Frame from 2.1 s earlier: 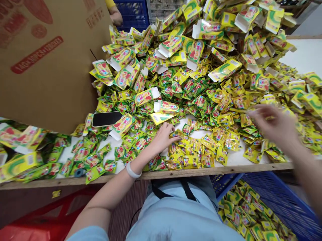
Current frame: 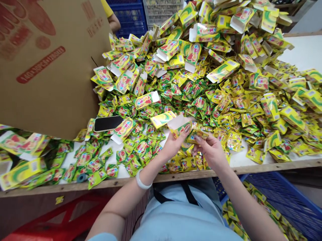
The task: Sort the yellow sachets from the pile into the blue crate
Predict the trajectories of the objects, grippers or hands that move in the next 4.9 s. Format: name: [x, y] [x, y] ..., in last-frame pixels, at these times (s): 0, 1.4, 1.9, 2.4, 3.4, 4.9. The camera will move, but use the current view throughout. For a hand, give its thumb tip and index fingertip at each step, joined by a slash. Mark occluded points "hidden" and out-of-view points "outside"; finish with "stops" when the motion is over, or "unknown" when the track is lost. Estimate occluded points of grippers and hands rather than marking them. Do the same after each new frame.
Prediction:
small yellow candy box: [180, 127] [251, 130] hidden hidden hidden hidden
small yellow candy box: [163, 119] [163, 119] [163, 119] [163, 119] [173, 128] hidden
bunch of yellow and green sachets: hidden hidden [183, 130] [180, 132] [212, 123] hidden
left hand: [190, 129]/[190, 122] [199, 157]/[198, 139] [178, 138]/[177, 136] [177, 134]/[179, 135] [183, 137]/[180, 133] [163, 129]/[167, 119]
right hand: [198, 139]/[196, 138] [246, 143]/[242, 141] [187, 131]/[192, 126] [185, 134]/[191, 134] [204, 128]/[204, 126] [224, 122]/[219, 119]

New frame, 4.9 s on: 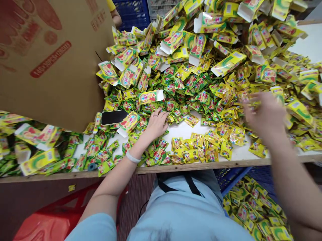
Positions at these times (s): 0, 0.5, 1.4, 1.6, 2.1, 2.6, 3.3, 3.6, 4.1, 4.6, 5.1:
small yellow candy box: [128, 124] [128, 124] [128, 124] [128, 124] [128, 124] [128, 124] [128, 124] [135, 122] [172, 108] [182, 126] [186, 126]
bunch of yellow and green sachets: hidden [177, 114] [185, 112] [179, 111] [177, 117] [178, 108] [206, 118] [224, 132] [195, 126] [207, 116] hidden
left hand: [165, 123]/[169, 114] [175, 110]/[179, 109] [184, 108]/[186, 112] [182, 111]/[181, 112] [176, 118]/[177, 118] [179, 105]/[174, 100] [135, 138]/[135, 131] [131, 132]/[123, 119] [177, 129]/[179, 108] [190, 129]/[187, 117] [189, 136]/[187, 112]
right hand: [225, 115]/[221, 113] [193, 128]/[195, 120] [191, 111]/[186, 108] [183, 110]/[178, 105] [176, 118]/[174, 115] [179, 115]/[175, 111] [202, 117]/[203, 115] [217, 137]/[220, 133] [192, 130]/[191, 127] [203, 118]/[204, 116] [193, 129]/[185, 127]

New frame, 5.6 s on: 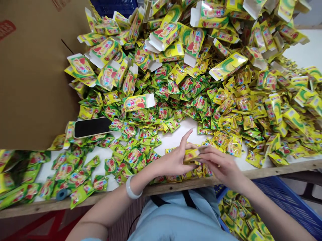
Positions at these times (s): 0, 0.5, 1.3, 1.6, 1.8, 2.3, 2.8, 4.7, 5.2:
small yellow candy box: [139, 102] [139, 102] [139, 102] [139, 102] [142, 104] [173, 137] [173, 140] hidden [198, 124]
bunch of yellow and green sachets: hidden hidden [177, 128] [186, 128] [192, 134] [197, 127] [180, 139] hidden hidden
left hand: [193, 162]/[192, 128] [163, 129]/[168, 123] [175, 127]/[177, 124] [163, 120]/[164, 110] [142, 113]/[139, 98] [187, 153]/[183, 141] [186, 156]/[182, 130] unknown

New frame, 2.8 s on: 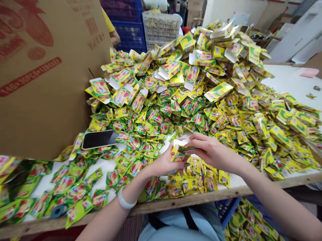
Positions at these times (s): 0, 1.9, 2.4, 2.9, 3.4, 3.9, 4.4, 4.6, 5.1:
small yellow candy box: [177, 151] hidden [202, 134] hidden hidden hidden hidden hidden hidden
small yellow candy box: [139, 100] [139, 100] [139, 100] [139, 100] [133, 121] [133, 116] [163, 145] stops
bunch of yellow and green sachets: hidden hidden hidden hidden hidden hidden [191, 142] [184, 146] [180, 139]

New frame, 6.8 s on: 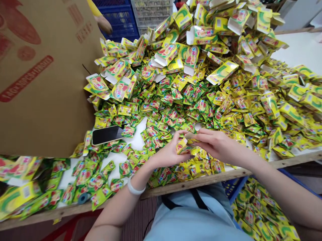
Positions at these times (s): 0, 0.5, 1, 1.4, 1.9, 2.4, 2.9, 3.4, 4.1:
small yellow candy box: [183, 143] [197, 157] [285, 113] hidden hidden hidden hidden hidden hidden
small yellow candy box: [222, 72] [222, 72] [222, 72] [222, 72] [222, 72] [222, 72] [222, 72] [230, 62] [192, 131]
bunch of yellow and green sachets: hidden hidden hidden [176, 138] [187, 138] [194, 127] [235, 129] [260, 132] [251, 137]
left hand: [193, 157]/[190, 134] [201, 177]/[205, 150] [172, 141]/[176, 136] [172, 141]/[174, 135] [184, 139]/[186, 133] [187, 131]/[186, 128] [232, 131]/[223, 129] [213, 72]/[216, 71] [215, 139]/[208, 130]
right hand: [196, 144]/[186, 144] [206, 167]/[199, 172] [270, 120]/[264, 114] [176, 145]/[181, 139] [193, 134]/[190, 134] [202, 127]/[204, 133] [235, 130]/[222, 127] [255, 135]/[248, 130] [251, 142]/[239, 137]

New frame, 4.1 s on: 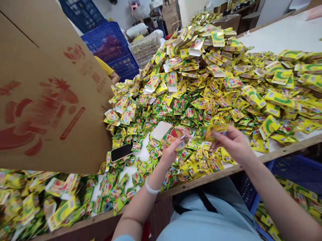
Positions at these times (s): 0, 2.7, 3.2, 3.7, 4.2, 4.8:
left hand: [185, 138]/[185, 132] [164, 86]/[164, 80] [191, 96]/[190, 88] [184, 120]/[184, 116] [174, 105]/[175, 102] [183, 149]/[186, 147]
right hand: [212, 135]/[210, 133] [239, 88]/[238, 86] [212, 107]/[220, 99] [198, 122]/[200, 115] [228, 81]/[230, 84] [218, 127]/[215, 122]

